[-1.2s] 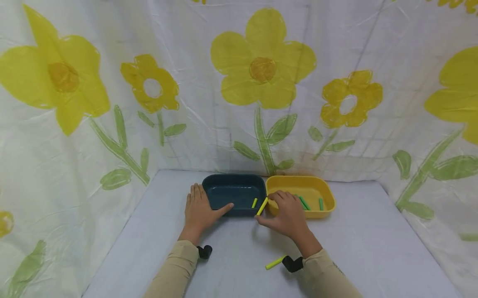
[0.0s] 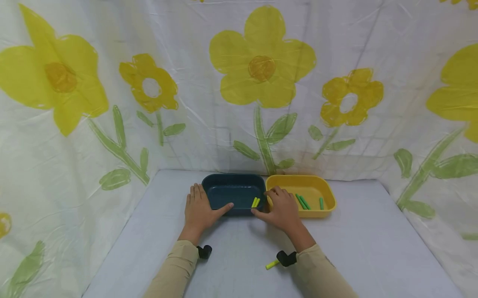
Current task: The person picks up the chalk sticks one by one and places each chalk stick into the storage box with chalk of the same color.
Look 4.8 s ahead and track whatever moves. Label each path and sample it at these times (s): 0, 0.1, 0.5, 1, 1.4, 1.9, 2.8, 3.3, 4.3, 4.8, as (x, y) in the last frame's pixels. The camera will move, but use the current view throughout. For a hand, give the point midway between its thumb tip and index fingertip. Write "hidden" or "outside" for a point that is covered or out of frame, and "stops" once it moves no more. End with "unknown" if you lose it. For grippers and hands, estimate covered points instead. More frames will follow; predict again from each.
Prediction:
right hand: (256, 204) (257, 207) (263, 220) (267, 237) (271, 249) (275, 255) (275, 262) stops

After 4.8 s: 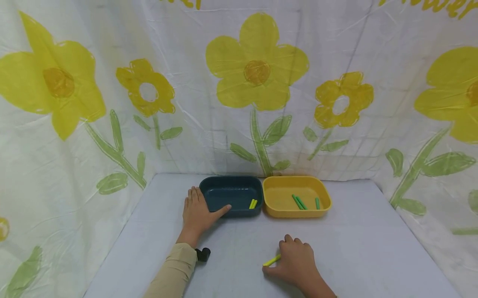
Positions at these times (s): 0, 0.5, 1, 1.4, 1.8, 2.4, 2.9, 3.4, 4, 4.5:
yellow chalk stick: (273, 260) (271, 256) (269, 248) (268, 241) (268, 236) (262, 226) (257, 216) (255, 208) (254, 201) (254, 201)
right hand: (271, 263) (268, 259) (266, 251) (264, 244) (265, 239) (259, 228) (254, 218) (253, 210) (252, 204) (252, 203)

